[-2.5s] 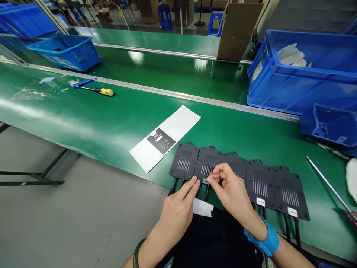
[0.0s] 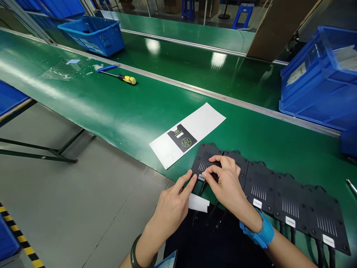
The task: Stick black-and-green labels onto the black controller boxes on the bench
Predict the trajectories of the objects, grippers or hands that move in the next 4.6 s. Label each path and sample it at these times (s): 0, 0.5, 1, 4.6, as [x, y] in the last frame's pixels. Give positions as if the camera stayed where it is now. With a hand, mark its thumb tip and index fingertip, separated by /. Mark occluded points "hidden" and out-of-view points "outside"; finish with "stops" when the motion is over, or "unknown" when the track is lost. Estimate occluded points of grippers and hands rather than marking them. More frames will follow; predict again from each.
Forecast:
white label backing strip: [199, 203] [199, 202] [199, 208] outside
left hand: [181, 192]/[197, 176] [181, 190]/[200, 178] [183, 197]/[193, 180] outside
right hand: [206, 171]/[205, 178] [208, 172]/[205, 174] [223, 190]/[211, 177] outside

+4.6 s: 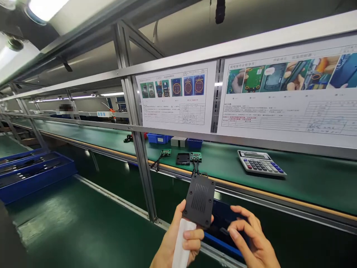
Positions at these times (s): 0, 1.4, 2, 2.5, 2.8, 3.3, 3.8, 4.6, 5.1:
black controller box: [199, 200] [222, 230] [222, 231] [222, 231] [223, 232] [224, 234] [224, 235] stops
white label backing strip: [183, 244] outside outside outside outside outside outside outside outside
small white sticker: hidden [223, 261] [223, 262] [222, 263] [224, 265] [225, 265] outside stops
left hand: [185, 196]/[207, 215] [210, 236]/[234, 255] [208, 233]/[234, 256] [208, 236]/[235, 259] [208, 235]/[236, 259] [208, 236]/[235, 266] [207, 238]/[234, 266] [208, 238]/[234, 266] [207, 243]/outside
right hand: [230, 231]/[229, 236] [230, 251]/[229, 261] [230, 252]/[230, 262] [230, 255]/[230, 264] [232, 256]/[231, 263] [234, 260]/[233, 267] [232, 262]/outside [230, 259]/outside [231, 262]/outside

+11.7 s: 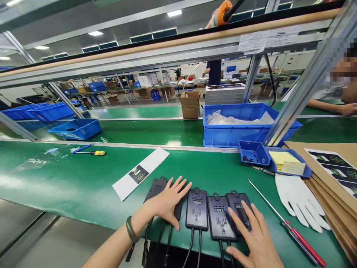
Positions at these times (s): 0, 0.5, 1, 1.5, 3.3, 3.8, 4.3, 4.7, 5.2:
black controller box: [155, 191] [156, 196] [155, 200] [160, 201] stops
white wiping cloth: hidden hidden hidden hidden hidden outside [153, 221] [161, 195] [169, 171]
left hand: [181, 232]/[193, 185] [162, 228]/[173, 180] [154, 217]/[157, 181] [168, 214]/[169, 192] [144, 211]/[142, 217] [147, 207]/[148, 206] [140, 205]/[145, 201] [135, 203]/[141, 198] [147, 215]/[150, 211]
right hand: [230, 238]/[230, 211] [222, 227]/[220, 206] [227, 227]/[225, 202] [248, 202]/[246, 193] unknown

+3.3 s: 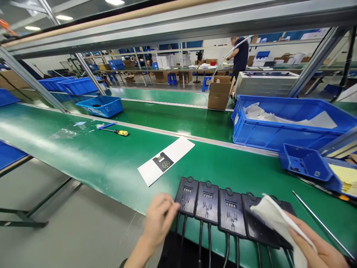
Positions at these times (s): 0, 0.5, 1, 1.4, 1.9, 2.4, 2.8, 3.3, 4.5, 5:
white wiping cloth: hidden [171, 262] [185, 216] [193, 189] [200, 164] [198, 167] [266, 186] [258, 229] [292, 208] [294, 208]
left hand: [178, 205]/[174, 209] [178, 200]/[177, 197] [170, 195]/[173, 191] [166, 193]/[168, 187] [176, 207]/[180, 203] [178, 184]/[180, 186] [196, 179]/[195, 172] [223, 213]/[222, 185] [246, 194]/[250, 196] [266, 201]/[264, 200]

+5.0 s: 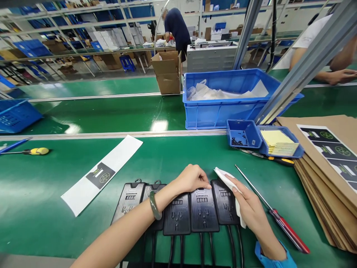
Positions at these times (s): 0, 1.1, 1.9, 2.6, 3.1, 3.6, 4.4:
white wiping cloth: [230, 188] [241, 177] outside outside [251, 194] [265, 205] hidden
left hand: [210, 187]/[209, 186] [172, 161]/[170, 154] [137, 226]/[125, 196] [147, 224]/[139, 193] [186, 232]/[187, 208] [153, 221]/[154, 204] [151, 228]/[136, 195]
right hand: [231, 186]/[222, 175] [241, 191]/[235, 173] outside [160, 266]/[134, 262] [262, 199]/[247, 182] [267, 206]/[254, 187] unknown

